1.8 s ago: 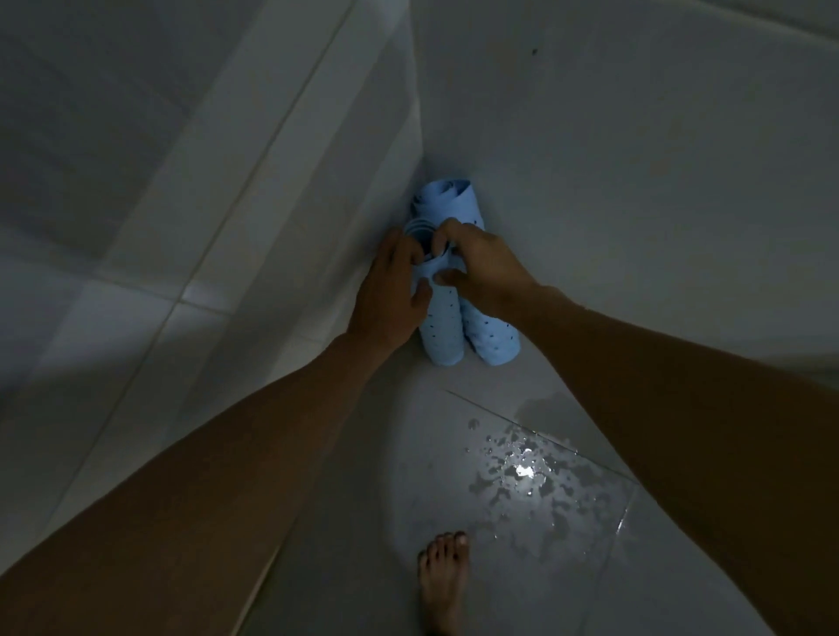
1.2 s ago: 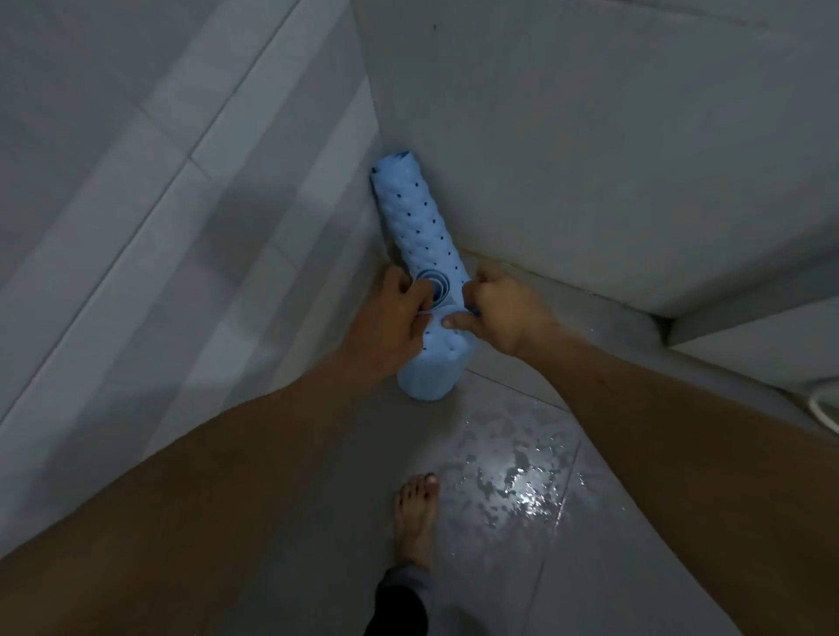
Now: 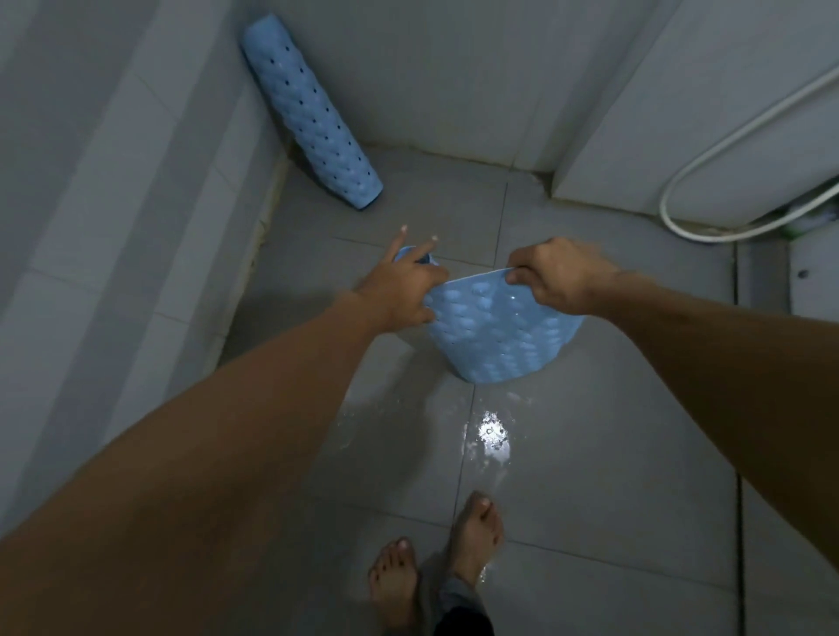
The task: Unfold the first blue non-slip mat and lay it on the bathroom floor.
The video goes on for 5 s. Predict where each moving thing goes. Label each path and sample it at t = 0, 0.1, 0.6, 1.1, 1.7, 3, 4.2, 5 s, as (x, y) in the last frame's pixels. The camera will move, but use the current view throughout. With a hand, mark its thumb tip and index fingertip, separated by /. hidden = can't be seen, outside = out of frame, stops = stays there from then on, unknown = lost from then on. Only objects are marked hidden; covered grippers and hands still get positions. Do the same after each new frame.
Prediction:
blue non-slip mat: (496, 321) (497, 314) (537, 295) (546, 322) (543, 353) (500, 376) (494, 316) (508, 314)
left hand: (436, 314)/(441, 277) (429, 302)/(433, 274) (425, 270)/(428, 251) (411, 272)/(398, 254) (483, 248)/(449, 244) (465, 340)/(452, 306) (471, 282)/(459, 253) (433, 254)/(422, 230)
right hand: (510, 271)/(519, 278) (520, 255)/(533, 263) (624, 223)/(642, 232) (680, 254)/(682, 250) (726, 264)/(733, 250) (527, 358)/(543, 335) (528, 296)/(544, 278) (462, 261)/(472, 239)

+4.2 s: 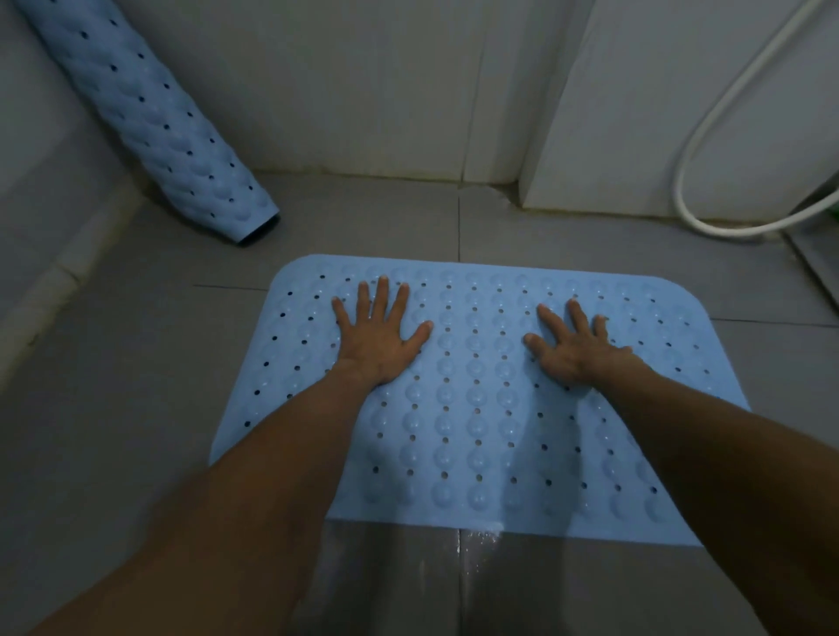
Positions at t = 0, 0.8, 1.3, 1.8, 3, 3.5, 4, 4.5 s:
blue non-slip mat: (475, 380) (497, 374) stops
left hand: (426, 323)/(400, 283) (355, 285)/(336, 254) (362, 285)/(350, 254) (361, 292)/(346, 261) (365, 288)/(351, 258) (405, 285)/(379, 257) (598, 300)/(567, 269) (594, 306)/(566, 275)
right hand: (524, 336)/(542, 308) (405, 291)/(417, 261) (404, 281)/(423, 255) (409, 285)/(435, 258) (412, 284)/(437, 259) (483, 283)/(489, 260) (629, 305)/(639, 279) (618, 299)/(633, 285)

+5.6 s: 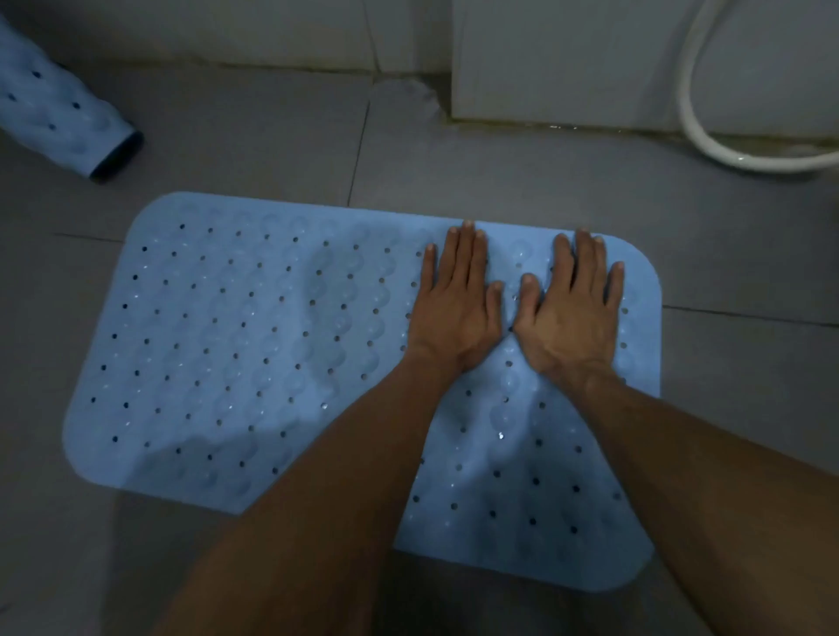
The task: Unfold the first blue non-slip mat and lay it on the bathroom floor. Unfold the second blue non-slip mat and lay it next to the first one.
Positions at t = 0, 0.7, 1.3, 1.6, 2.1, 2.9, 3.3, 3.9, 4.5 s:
blue non-slip mat: (55, 115) (55, 115) (55, 115) (55, 115) (55, 115) (55, 115) (55, 115) (55, 115) (2, 41)
left hand: (493, 283)/(472, 236) (316, 381)/(301, 325) (309, 385)/(296, 332) (308, 384)/(297, 331) (313, 384)/(298, 331) (223, 359)/(201, 290) outside outside outside
right hand: (532, 277)/(569, 240) (376, 376)/(415, 325) (350, 395)/(385, 345) (352, 394)/(389, 345) (350, 393)/(388, 346) (308, 370)/(353, 313) outside outside outside

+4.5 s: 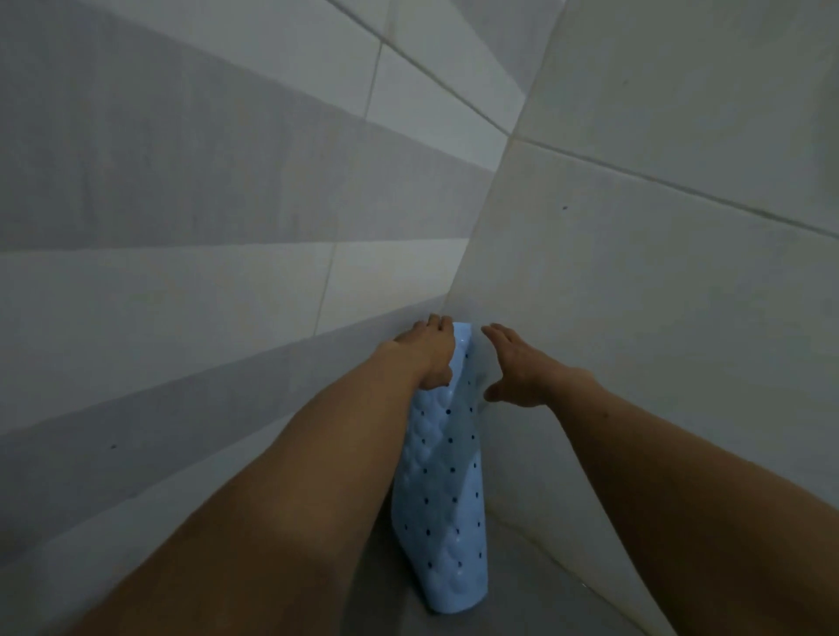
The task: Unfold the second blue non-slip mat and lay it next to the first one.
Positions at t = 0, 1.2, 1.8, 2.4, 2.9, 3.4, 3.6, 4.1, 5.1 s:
blue non-slip mat: (442, 466) (532, 533) outside outside hidden hidden hidden hidden hidden
left hand: (441, 368)/(443, 313) (605, 419)/(622, 412) outside outside unknown
right hand: (483, 397)/(487, 323) (650, 473)/(645, 435) outside unknown

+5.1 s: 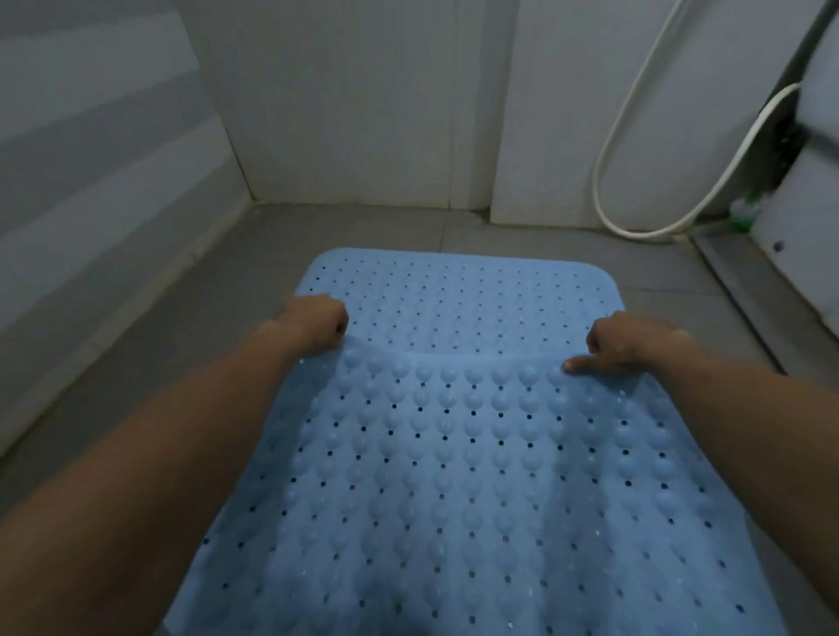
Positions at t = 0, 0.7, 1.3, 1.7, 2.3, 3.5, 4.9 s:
blue non-slip mat: (465, 492) (446, 502) (412, 528) (419, 523) (430, 524) stops
left hand: (335, 337)/(335, 337) (385, 412)/(378, 379) (357, 434)/(357, 397) (356, 429)/(358, 396) (348, 427)/(352, 394) (318, 411)/(319, 376) (323, 413)/(321, 379)
right hand: (558, 364)/(606, 365) (493, 421)/(511, 386) (471, 454)/(497, 415) (473, 447)/(497, 408) (468, 445)/(490, 408) (346, 413)/(376, 384) (350, 413)/(383, 384)

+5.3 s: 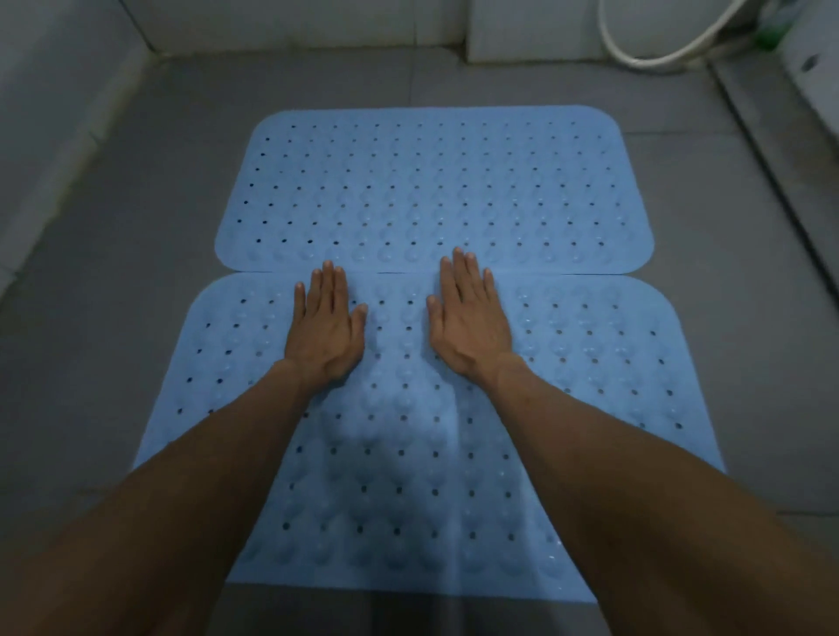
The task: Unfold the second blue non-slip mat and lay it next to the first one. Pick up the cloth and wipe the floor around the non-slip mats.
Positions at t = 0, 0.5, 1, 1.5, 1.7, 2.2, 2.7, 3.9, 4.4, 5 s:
left hand: (361, 305)/(334, 271) (513, 305)/(480, 272) (510, 306)/(480, 271) (511, 307)/(479, 273) (514, 304)/(477, 272) (449, 390)/(422, 345) (426, 420)/(400, 374) (427, 404)/(408, 368) (360, 268)/(348, 211) unknown
right hand: (436, 296)/(452, 259) (566, 306)/(578, 273) (561, 302)/(582, 270) (558, 303)/(582, 270) (557, 303)/(581, 270) (502, 373)/(527, 328) (454, 433)/(480, 383) (450, 430)/(476, 378) (528, 210)/(535, 183) unknown

